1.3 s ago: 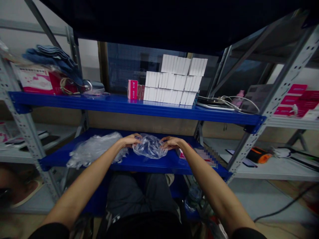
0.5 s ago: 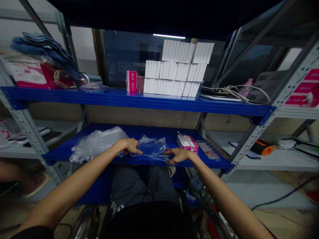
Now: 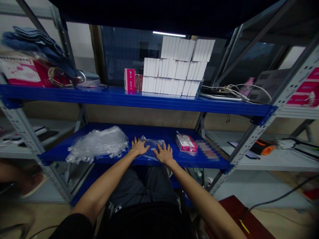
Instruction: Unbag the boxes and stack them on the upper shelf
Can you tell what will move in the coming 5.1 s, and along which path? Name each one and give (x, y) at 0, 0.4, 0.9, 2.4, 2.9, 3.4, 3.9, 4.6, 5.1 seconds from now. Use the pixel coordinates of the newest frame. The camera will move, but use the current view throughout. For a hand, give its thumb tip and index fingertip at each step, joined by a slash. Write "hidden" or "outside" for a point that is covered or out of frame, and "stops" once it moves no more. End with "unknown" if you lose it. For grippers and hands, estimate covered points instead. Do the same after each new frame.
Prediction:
clear plastic bag: (151, 146) (142, 139) (105, 140) (102, 142) hidden hidden hidden hidden hidden
clear plastic bag: (185, 143) (185, 143) (185, 143) (185, 143) (185, 143) (176, 141) (147, 144) (149, 145) (153, 144)
pink and white medicine boxes: (186, 143) (186, 143) (186, 143) (186, 143) (186, 143) (179, 142) (146, 144) stops
left hand: (149, 145)/(146, 140) (141, 129)/(138, 118) (99, 132)/(95, 132) (101, 138)/(100, 134) (144, 141)/(146, 138) (150, 146)/(151, 142) (140, 137)/(143, 136) (136, 137)/(137, 138) (137, 141)/(138, 136)
right hand: (153, 148)/(158, 143) (148, 136)/(147, 130) (111, 132)/(113, 133) (103, 141)/(110, 134) (154, 137)/(154, 133) (169, 146)/(172, 138) (157, 141)/(160, 138) (162, 140)/(160, 143) (165, 140)/(165, 142)

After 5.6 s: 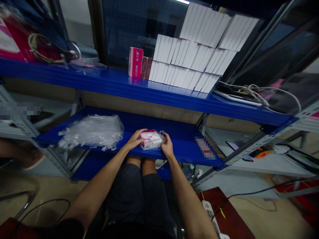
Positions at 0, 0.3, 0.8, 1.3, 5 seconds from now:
clear plastic bag: (153, 141) (154, 141) (152, 143) (154, 143) (148, 131)
pink and white medicine boxes: (151, 139) (152, 139) (150, 139) (153, 135) (124, 60)
left hand: (143, 139)/(147, 129) (147, 143)/(148, 130) (149, 152)/(146, 127) (147, 147)/(144, 126) (139, 115)/(140, 112)
right hand: (160, 142)/(162, 132) (165, 142)/(165, 134) (154, 135)/(155, 132) (155, 132)/(157, 126) (162, 124)/(163, 122)

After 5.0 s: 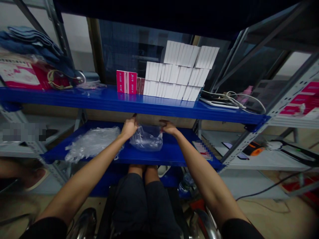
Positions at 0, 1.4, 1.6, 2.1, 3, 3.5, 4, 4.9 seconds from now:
clear plastic bag: (147, 139) (149, 147) (145, 145) (104, 134) (103, 139) hidden hidden hidden
left hand: (138, 125)/(139, 123) (146, 145)/(145, 138) (141, 138)/(140, 129) (102, 126)/(100, 120) (109, 127)/(110, 123) (147, 146)/(147, 142) (145, 149)/(146, 144) (144, 149)/(145, 145)
right hand: (159, 132)/(160, 130) (151, 147)/(155, 141) (146, 143)/(147, 136) (104, 131)/(106, 126) (132, 130)/(130, 125) (161, 147)/(161, 142) (163, 150)/(163, 145) (164, 151)/(164, 146)

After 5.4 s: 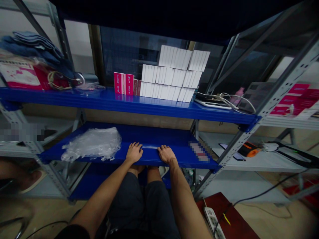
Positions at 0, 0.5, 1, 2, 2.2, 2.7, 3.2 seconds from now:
clear plastic bag: hidden hidden hidden hidden (105, 143) (112, 142) (135, 151)
left hand: (141, 149)/(142, 145) (143, 149)/(143, 147) (141, 149)/(144, 145) (130, 156)/(133, 152) (108, 149)/(112, 146) (105, 158)/(106, 152) (119, 154)/(112, 151)
right hand: (159, 152)/(158, 151) (161, 152)/(160, 147) (161, 151)/(160, 147) (144, 147)/(143, 145) (120, 149)/(119, 150) (120, 152)/(124, 142) (150, 160)/(154, 159)

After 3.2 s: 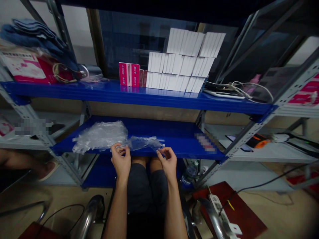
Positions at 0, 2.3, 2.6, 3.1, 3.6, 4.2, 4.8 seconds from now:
clear plastic bag: (144, 143) (161, 140) (163, 143) (157, 135) (155, 136) (156, 142) (160, 131)
left hand: (128, 145)/(121, 143) (152, 137)/(156, 139) (156, 145)/(159, 135) (147, 142)/(148, 132) (152, 144)/(152, 134) (152, 145)/(155, 137) (161, 124)/(162, 126)
right hand: (158, 151)/(162, 150) (164, 138)/(161, 139) (165, 144)/(161, 145) (168, 145)/(164, 137) (165, 142)/(160, 137) (163, 145)/(159, 137) (159, 131)/(158, 131)

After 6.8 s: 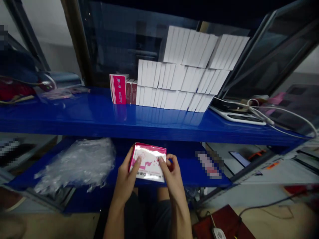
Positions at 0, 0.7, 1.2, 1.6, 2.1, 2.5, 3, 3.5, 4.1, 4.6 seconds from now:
clear plastic bag: (146, 167) (146, 167) (146, 167) (146, 167) (146, 167) (150, 168) (150, 159) (149, 157) (151, 156) (146, 161)
pink and white medicine boxes: (149, 162) (154, 164) (158, 169) (155, 164) (154, 153) (151, 156) stops
left hand: (140, 158)/(135, 146) (147, 164)/(145, 153) (150, 175)/(148, 163) (149, 163)/(143, 153) (146, 152)/(143, 147) (139, 155)/(138, 156) (133, 153)/(130, 151) (135, 150)/(131, 145) (137, 153)/(137, 155) (161, 171)/(164, 171)
right hand: (160, 159)/(165, 160) (159, 168)/(158, 158) (164, 174)/(168, 164) (166, 167)/(169, 157) (161, 158)/(163, 151) (161, 163)/(162, 164) (166, 156)/(169, 146) (167, 157)/(173, 146) (168, 155)/(166, 156) (158, 168)/(154, 165)

